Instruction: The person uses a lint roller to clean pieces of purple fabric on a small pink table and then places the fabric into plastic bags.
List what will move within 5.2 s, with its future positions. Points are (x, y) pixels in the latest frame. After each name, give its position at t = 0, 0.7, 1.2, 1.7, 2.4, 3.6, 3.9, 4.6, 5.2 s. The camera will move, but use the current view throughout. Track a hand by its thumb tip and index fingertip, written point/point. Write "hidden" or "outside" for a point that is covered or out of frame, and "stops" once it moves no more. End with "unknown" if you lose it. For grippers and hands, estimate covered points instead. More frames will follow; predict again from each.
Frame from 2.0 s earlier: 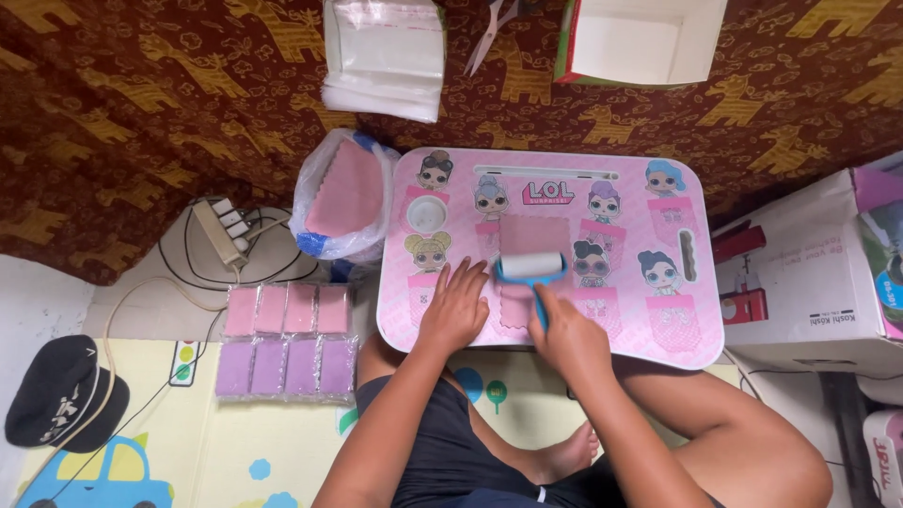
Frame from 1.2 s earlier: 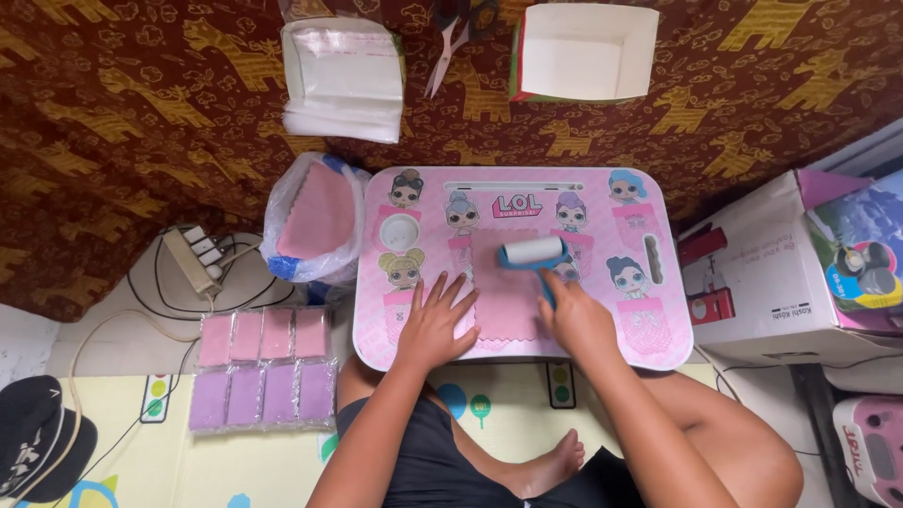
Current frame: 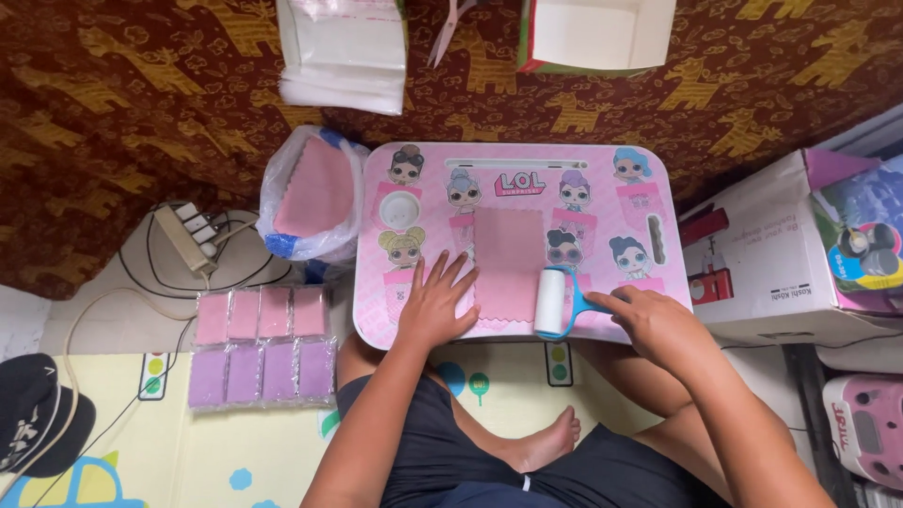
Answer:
blue lint roller: (562, 302) (506, 294) (557, 301) (551, 235) (543, 238) (573, 252) (549, 301) (591, 271) (607, 265)
left hand: (477, 309)/(478, 272) (464, 296)/(471, 259) (476, 310)/(476, 269) (476, 310)/(476, 270) (475, 309)/(475, 270) (476, 310)/(475, 272) (475, 310)/(475, 271) (475, 310)/(474, 272) (479, 341)/(480, 316)
right hand: (618, 320)/(592, 297) (560, 304)/(535, 289) (613, 319)/(584, 300) (599, 244)/(574, 227) (591, 243)/(564, 225) (625, 259)/(600, 239) (599, 303)/(571, 287) (620, 315)/(614, 277) (535, 340)/(530, 317)

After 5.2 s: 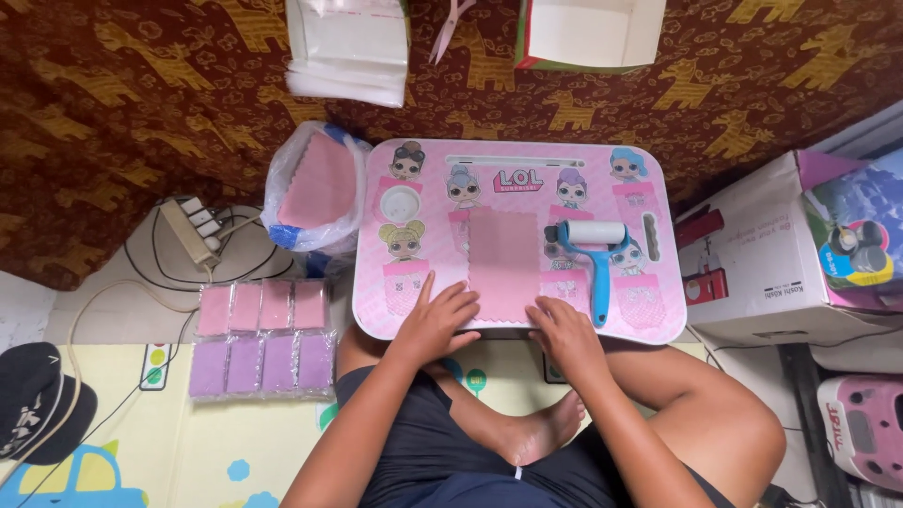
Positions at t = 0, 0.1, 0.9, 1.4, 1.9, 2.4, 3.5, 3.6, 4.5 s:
blue lint roller: (597, 244) (597, 244) (597, 244) (599, 238) (554, 278) (484, 279) (545, 289) (548, 293) (526, 222)
left hand: (477, 334)/(478, 309) (475, 332)/(476, 315) (474, 201)/(475, 182) (469, 315)/(466, 285) (463, 305)/(469, 282) (452, 299)/(461, 274) (472, 311)/(464, 276) stops
right hand: (533, 334)/(528, 312) (536, 333)/(531, 320) (554, 206)/(562, 179) (585, 290)/(605, 259) (605, 304)/(585, 284) (532, 291)/(508, 283) (598, 312)/(574, 298) (588, 330)/(562, 303) (528, 256)/(533, 233)

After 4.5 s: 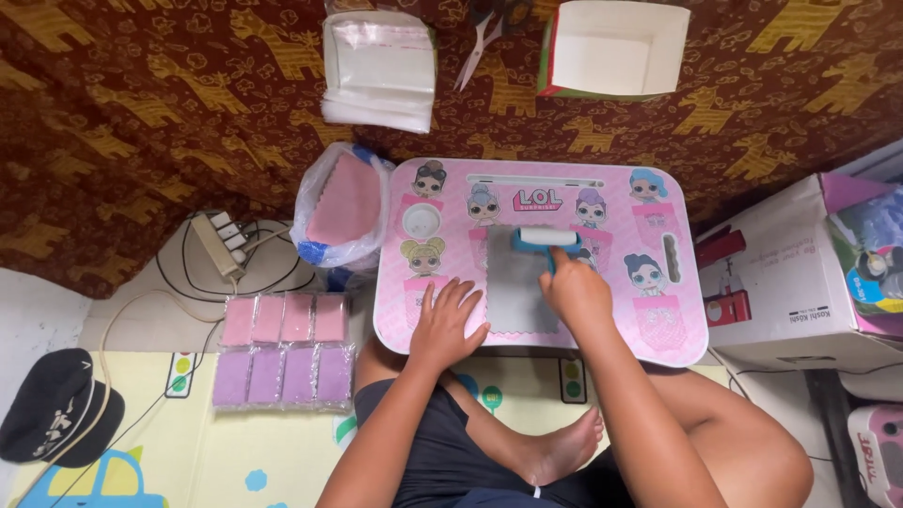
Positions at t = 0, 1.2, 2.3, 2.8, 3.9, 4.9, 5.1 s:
blue lint roller: (549, 246) (519, 281) (517, 293) (510, 240) (544, 238) (552, 300) (545, 248)
right hand: (547, 276)/(553, 252) (518, 312)/(522, 292) (515, 321)/(519, 301) (507, 275)/(512, 251) (544, 276)/(547, 250) (554, 332)/(555, 310) (543, 288)/(546, 262)

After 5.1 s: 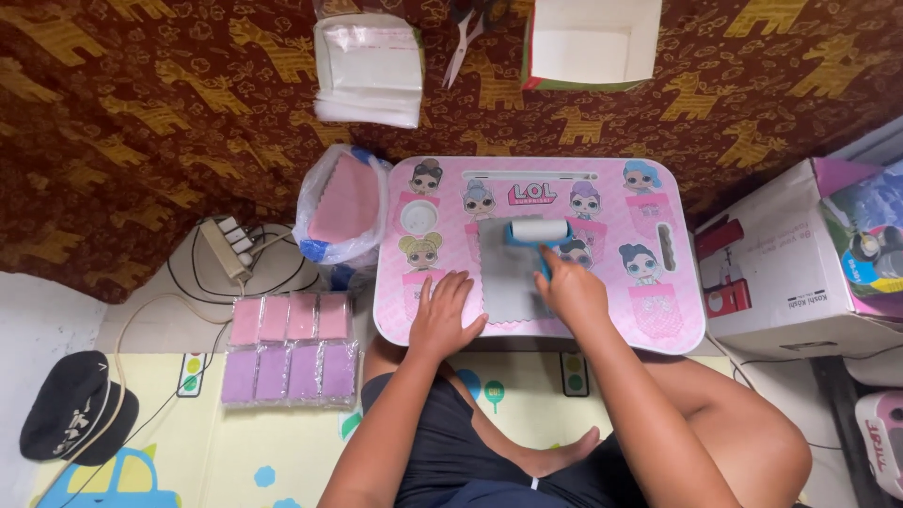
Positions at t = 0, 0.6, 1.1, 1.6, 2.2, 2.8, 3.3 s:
blue lint roller: (540, 238) (553, 319) (604, 244) stops
left hand: (485, 317)/(472, 282) (486, 318)/(471, 283) (483, 315)/(472, 283) (483, 324)/(480, 298) (480, 325)/(473, 324) (477, 321)/(473, 326) (484, 334)/(480, 333)
right hand: (538, 276)/(541, 251) (558, 360)/(559, 326) (597, 282)/(609, 258) (542, 330)/(542, 310) (548, 325)/(547, 322) (551, 322)/(552, 319) (539, 342)/(540, 324)

